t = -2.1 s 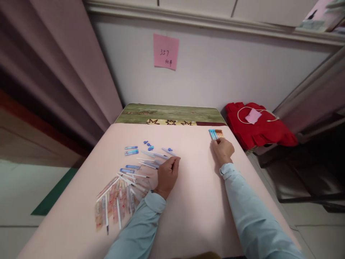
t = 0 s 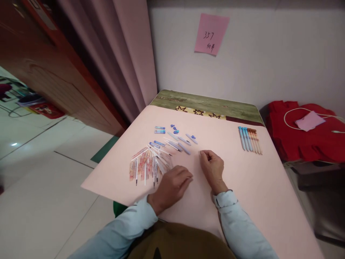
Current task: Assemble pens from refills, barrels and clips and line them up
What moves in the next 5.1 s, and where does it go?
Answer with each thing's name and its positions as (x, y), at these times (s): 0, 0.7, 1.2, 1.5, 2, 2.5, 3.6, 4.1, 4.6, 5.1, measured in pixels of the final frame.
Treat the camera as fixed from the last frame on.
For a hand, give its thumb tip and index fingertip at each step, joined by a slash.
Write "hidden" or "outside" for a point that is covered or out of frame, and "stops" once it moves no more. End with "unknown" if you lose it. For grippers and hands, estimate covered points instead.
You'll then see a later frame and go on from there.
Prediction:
light blue pen top section: (160, 132) (160, 132) (161, 131) (161, 131) hidden hidden (159, 125) (170, 132) (184, 140) (187, 142)
pale blue pen barrel: (180, 139) (180, 139) (180, 139) (180, 139) (180, 139) (180, 137) (191, 144) (191, 144) (195, 144) (196, 144)
left hand: (190, 178)/(193, 178) (150, 131)/(151, 128) (160, 133)/(162, 129) (160, 136)/(158, 131) (166, 135)/(167, 129) (167, 130)/(169, 130) (159, 129)/(159, 125) (162, 128)/(161, 126) (179, 141)/(183, 141) (185, 140)/(189, 141)
right hand: (203, 152)/(201, 155) (202, 152)/(200, 155) (202, 151)/(200, 154) (202, 151)/(200, 154) (202, 151)/(200, 154) (202, 151)/(200, 154) (200, 152)/(198, 149) (200, 151)/(198, 148) (203, 150)/(200, 148) (204, 150)/(201, 148)

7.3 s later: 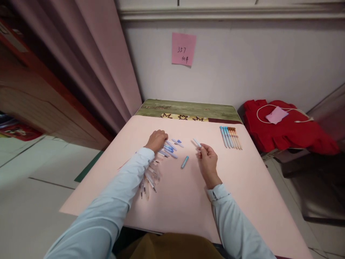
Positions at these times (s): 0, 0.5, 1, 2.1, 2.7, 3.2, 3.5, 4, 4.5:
light blue pen top section: (185, 163) (185, 163) (185, 163) (185, 163) (185, 163) (187, 160) (189, 159) (183, 151) (182, 149)
pale blue pen barrel: (198, 144) (197, 144) (199, 145) (199, 146) (186, 151) (200, 142) (200, 141) (196, 147) (195, 148)
white pen refill: hidden hidden (177, 129) (182, 143) (182, 147) hidden hidden hidden hidden
left hand: (164, 141)/(167, 142) (166, 141)/(168, 144) (174, 134)/(174, 134) (178, 141)/(178, 143) (183, 143)/(180, 147) (190, 155)/(188, 157) (190, 160)/(188, 159) (186, 145)/(187, 152) (182, 144)/(183, 145)
right hand: (202, 147)/(201, 145) (202, 147)/(200, 146) (205, 146)/(204, 145) (209, 144)/(205, 145) (187, 156)/(187, 153) (199, 147)/(200, 145) (199, 147)/(199, 145) (201, 151)/(201, 151) (201, 152)/(199, 150)

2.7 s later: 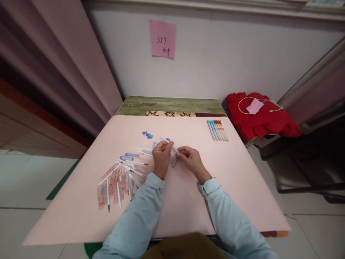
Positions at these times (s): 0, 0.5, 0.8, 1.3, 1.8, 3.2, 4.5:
light blue pen top section: (175, 161) (178, 159) (180, 157) (173, 150) (172, 149) (175, 147) (174, 147)
pale blue pen barrel: (176, 150) (190, 139) (189, 138) (186, 144) (185, 145) stops
left hand: (172, 142)/(170, 147) (181, 154)/(179, 156) (180, 158)/(178, 157) (175, 144)/(177, 151) (171, 143)/(172, 144) (180, 150)/(176, 145) (173, 147)/(174, 146)
right hand: (177, 154)/(177, 152) (189, 144)/(189, 142) (189, 144)/(189, 142) (191, 148)/(191, 147) stops

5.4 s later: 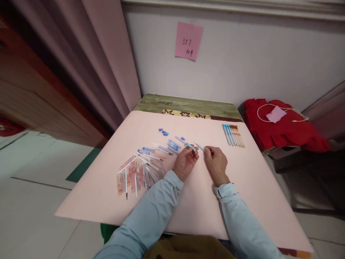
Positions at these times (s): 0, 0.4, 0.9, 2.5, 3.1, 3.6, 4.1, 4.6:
right hand: (208, 148)/(206, 149) (209, 148)/(206, 149) (209, 148)/(207, 149) (165, 145)/(163, 147) (164, 146)/(163, 148) (166, 145)/(166, 147) (183, 135)/(184, 135) (202, 148)/(202, 147)

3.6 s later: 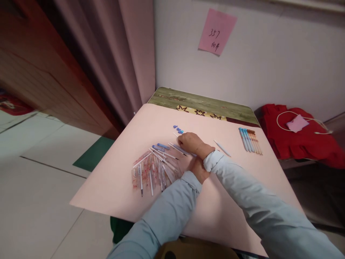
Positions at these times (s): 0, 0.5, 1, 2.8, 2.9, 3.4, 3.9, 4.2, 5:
right hand: (183, 143)/(181, 145) (208, 134)/(206, 135) (226, 151)/(224, 150) (186, 150)/(186, 151) (186, 150)/(187, 150) (195, 149)/(193, 148) (206, 149)/(204, 149) (227, 146)/(226, 146) (217, 146)/(218, 146)

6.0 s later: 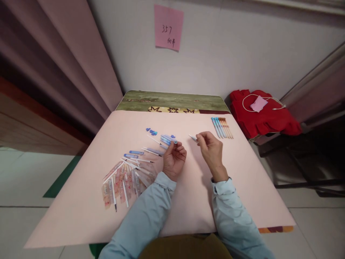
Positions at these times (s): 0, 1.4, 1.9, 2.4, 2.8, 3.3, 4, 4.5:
light blue pen top section: (174, 142) (177, 145) (182, 147) (181, 147) (182, 147) stops
left hand: (174, 141)/(176, 143) (183, 145)/(185, 146) (185, 145)/(184, 148) (181, 144)/(181, 147) (183, 145)/(184, 148) stops
right hand: (198, 136)/(197, 139) (178, 147)/(176, 146) (139, 155)/(137, 158) (137, 155)/(135, 157) (138, 152)/(137, 154) (193, 142)/(196, 143) (191, 145)/(188, 146) (189, 147)/(187, 145)

